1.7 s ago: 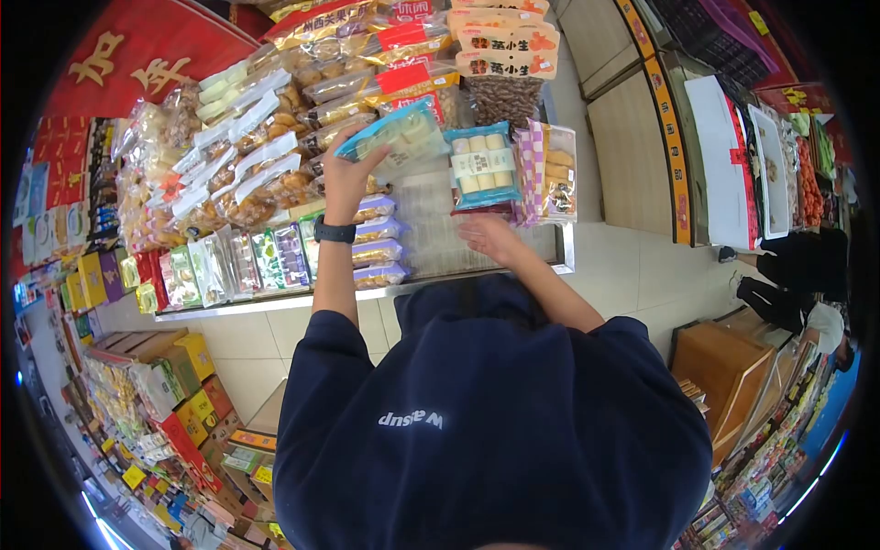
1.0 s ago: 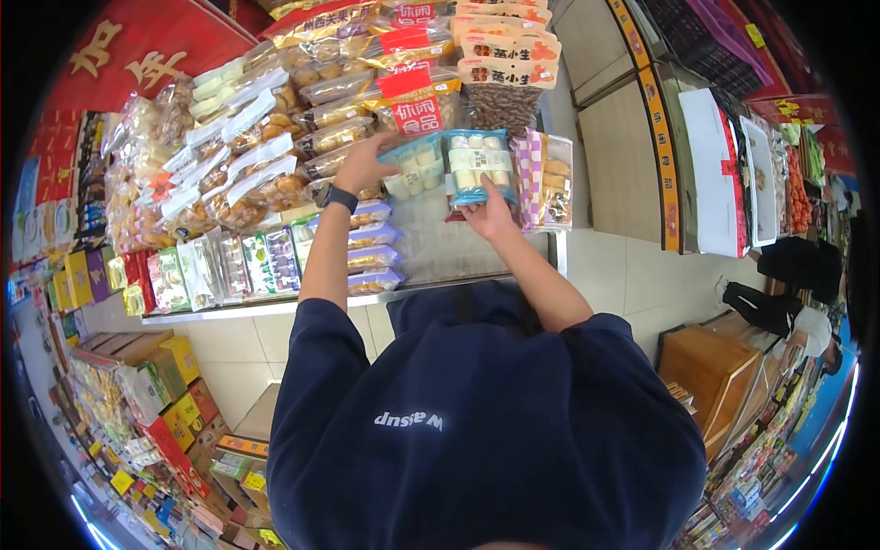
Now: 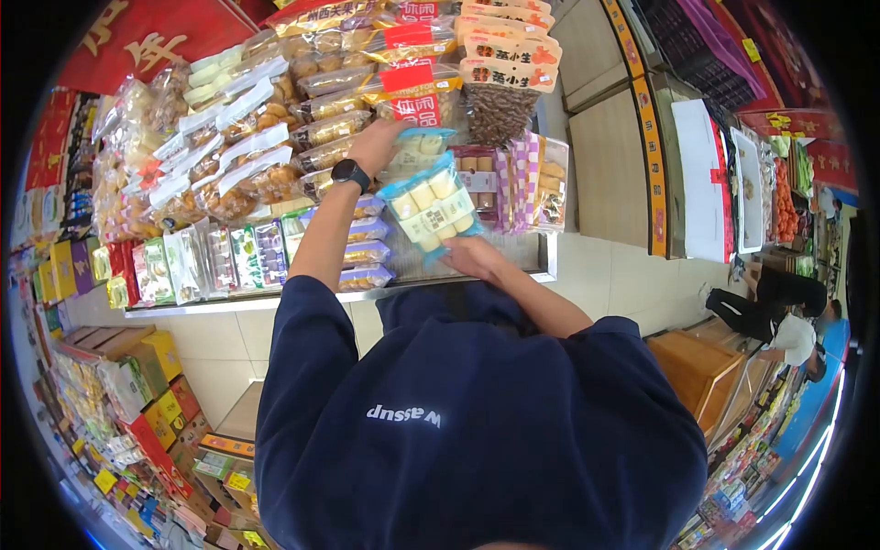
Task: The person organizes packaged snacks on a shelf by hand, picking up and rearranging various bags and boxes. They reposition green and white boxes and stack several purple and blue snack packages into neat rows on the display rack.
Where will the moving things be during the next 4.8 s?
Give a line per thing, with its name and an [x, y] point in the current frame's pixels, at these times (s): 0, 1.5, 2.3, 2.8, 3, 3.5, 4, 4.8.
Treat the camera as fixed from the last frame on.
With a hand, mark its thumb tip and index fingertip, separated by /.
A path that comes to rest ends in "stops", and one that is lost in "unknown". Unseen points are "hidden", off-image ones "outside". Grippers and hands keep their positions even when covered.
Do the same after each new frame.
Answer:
blue packet of white rolls: [432, 208] [422, 157] [440, 165] [433, 156] stops
red packet of brown rolls: [476, 180] [475, 175] [463, 224] [441, 190] [438, 192] [428, 185] [423, 179] [416, 181]
left hand: [402, 149]/[409, 125] [391, 155]/[401, 142] [410, 157]/[412, 142] [412, 199]/[414, 170] [406, 191]/[411, 168] [411, 193]/[421, 137] [410, 195]/[419, 136] [402, 202]/[408, 143]
right hand: [446, 242]/[435, 225] [470, 187]/[468, 192] [468, 245]/[464, 235] [448, 219]/[447, 206] [447, 216]/[448, 206] [432, 201]/[445, 191] [426, 197]/[444, 182] [409, 198]/[441, 145]

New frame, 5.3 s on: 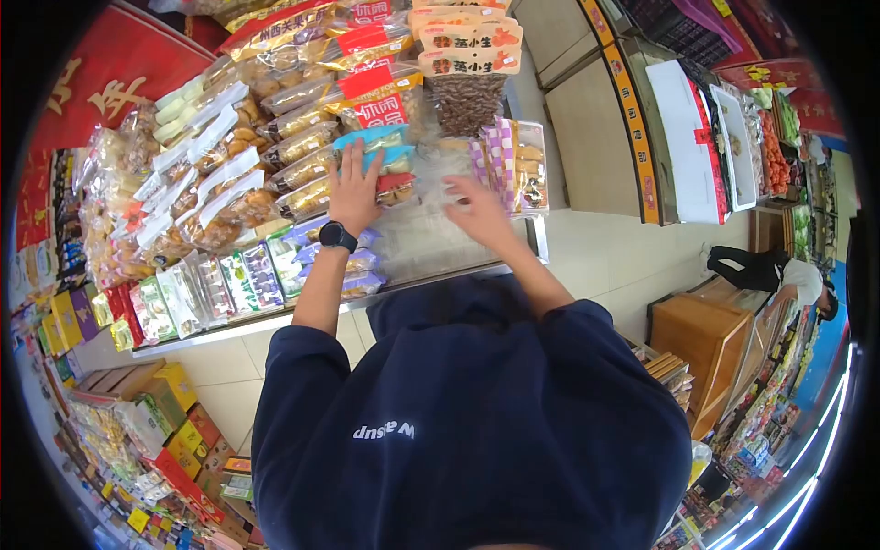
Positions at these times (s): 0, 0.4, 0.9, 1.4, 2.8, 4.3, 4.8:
purple checkered pastry box: [528, 166] [521, 158] [450, 168] [441, 170] hidden hidden hidden
purple checkered pastry box: hidden hidden [517, 171] [517, 171] [443, 177] hidden hidden
left hand: [381, 208]/[382, 151] [391, 208]/[382, 149] [388, 255]/[351, 213] [400, 261]/[371, 216] [391, 242]/[365, 194] [399, 243]/[371, 196] [420, 246]/[392, 204]
right hand: [443, 215]/[447, 180] [504, 182]/[538, 149] [438, 192]/[474, 150] [425, 193]/[448, 155] [441, 193]/[469, 155] [492, 197]/[520, 166] [489, 183]/[526, 156]

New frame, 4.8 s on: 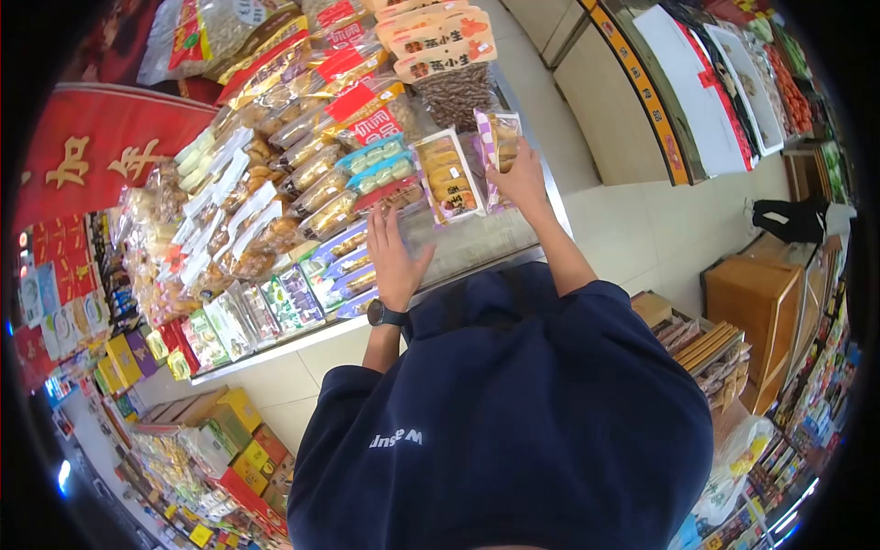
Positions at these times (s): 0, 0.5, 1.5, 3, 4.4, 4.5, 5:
purple checkered pastry box: [499, 151] [445, 170] [447, 174] hidden hidden hidden hidden
pink-purple pastry packet: hidden [508, 167] [511, 146] [453, 172] [451, 223] [451, 221] [437, 225]
left hand: [429, 246]/[393, 210] [462, 233]/[428, 207] [445, 201]/[452, 208] [432, 193]/[447, 189] [452, 230]/[468, 236] [446, 238]/[453, 248] [413, 251]/[431, 249]
right hand: [490, 172]/[522, 138] [434, 196]/[462, 146] [500, 171]/[518, 147] [473, 156]/[456, 166] [480, 171]/[476, 170] [485, 191]/[487, 173] [467, 219]/[466, 191]

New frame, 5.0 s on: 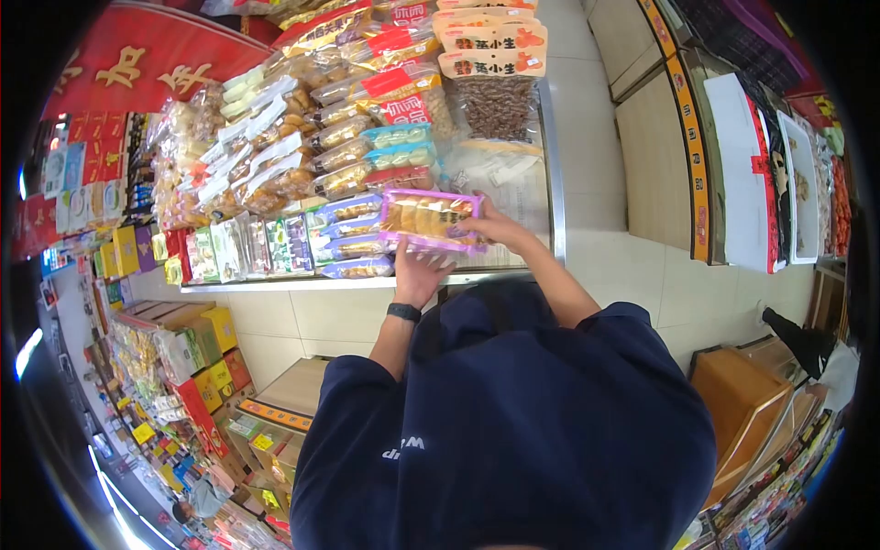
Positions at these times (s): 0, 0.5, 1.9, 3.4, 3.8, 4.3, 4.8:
purple checkered pastry box: hidden hidden [425, 219] [421, 218] [495, 176] [491, 166] [485, 166]
pink-purple pastry packet: [432, 220] [416, 206] [496, 163] [483, 170] hidden hidden hidden
left hand: [403, 237]/[425, 240] [389, 235]/[408, 234] [391, 235]/[412, 235] [407, 235]/[418, 238] stops
right hand: [458, 224]/[473, 196] [452, 211]/[464, 197] [531, 164]/[533, 148] [460, 214]/[467, 213] [543, 180]/[542, 183] [529, 164]/[533, 165] [467, 209]/[474, 206]

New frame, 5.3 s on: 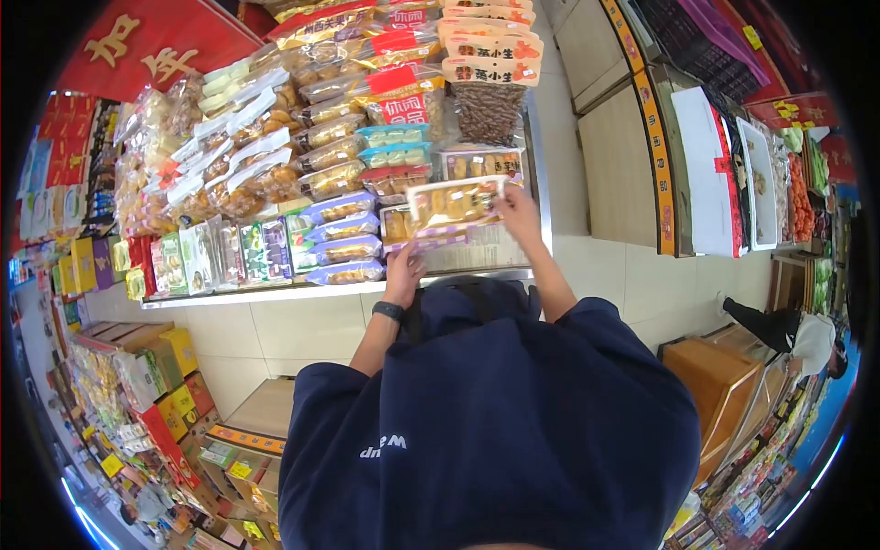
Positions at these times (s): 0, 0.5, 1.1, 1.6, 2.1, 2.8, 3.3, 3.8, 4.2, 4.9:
purple checkered pastry box: hidden hidden hidden hidden hidden hidden [422, 232] [482, 223] [493, 162] [489, 163]
purple checkered pastry box: [401, 225] [423, 225] [422, 224] [444, 235] [489, 161] [488, 162] [488, 162] [488, 162] hidden hidden
purple checkered pastry box: [458, 205] [485, 167] [484, 168] [484, 168] hidden hidden hidden hidden hidden hidden
left hand: [411, 244]/[407, 248] [412, 245]/[407, 247] [413, 248]/[409, 245] [415, 263]/[409, 254] [417, 259]/[410, 253] [413, 255]/[414, 254] [411, 258]/[414, 255] [434, 246]/[437, 238] [457, 180]/[459, 175] [433, 183]/[436, 197]
right hand: [496, 199]/[501, 198] [523, 163]/[526, 165] [468, 217]/[475, 221] [477, 238]/[484, 240] [525, 165]/[528, 169] [534, 178]/[537, 179] [450, 236]/[461, 235] [522, 234]/[525, 231] [534, 170]/[540, 169] [546, 176]/[538, 176]

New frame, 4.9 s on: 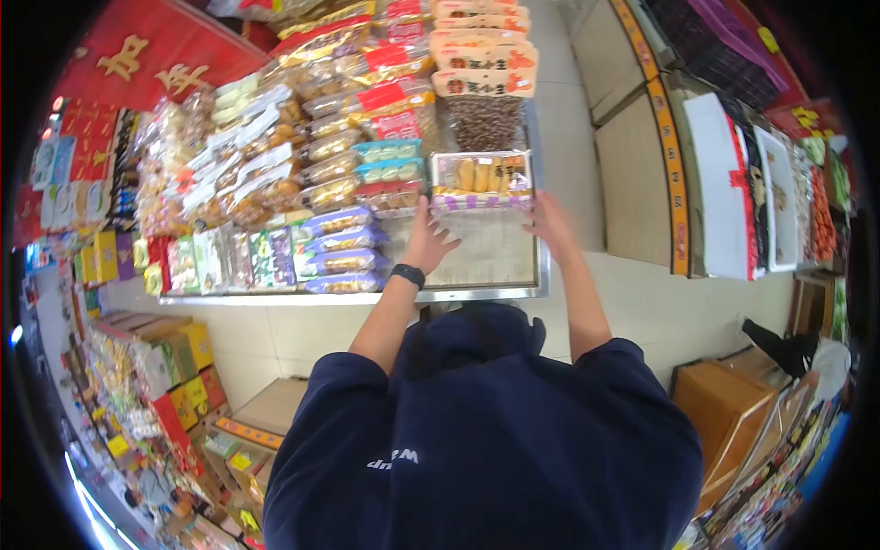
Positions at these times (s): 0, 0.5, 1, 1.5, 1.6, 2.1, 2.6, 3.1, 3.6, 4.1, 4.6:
purple checkered pastry box: [481, 179] [481, 172] [485, 169] [480, 157] stops
lavender cookie packet: [344, 285] [344, 285] [344, 285] [344, 285] [344, 285] [346, 283] [401, 276] [450, 253] [344, 285] [351, 283] [416, 284]
left hand: [421, 200]/[431, 213] [434, 178]/[449, 180] [432, 178]/[446, 183] [362, 285]/[376, 275] [325, 297]/[334, 289] [319, 291]/[323, 277] [349, 291]/[356, 274] [332, 302]/[339, 302] [309, 295]/[318, 295] [315, 289]/[328, 288] [301, 295]/[312, 291]
right hand: [538, 192]/[535, 192] [527, 174]/[514, 173] [528, 170]/[511, 174] [509, 245]/[514, 238] [462, 270]/[468, 260] [364, 289]/[374, 272] [429, 271]/[437, 267] [473, 258]/[479, 259] [363, 287]/[370, 275] [361, 283]/[374, 266] [437, 286]/[443, 282]

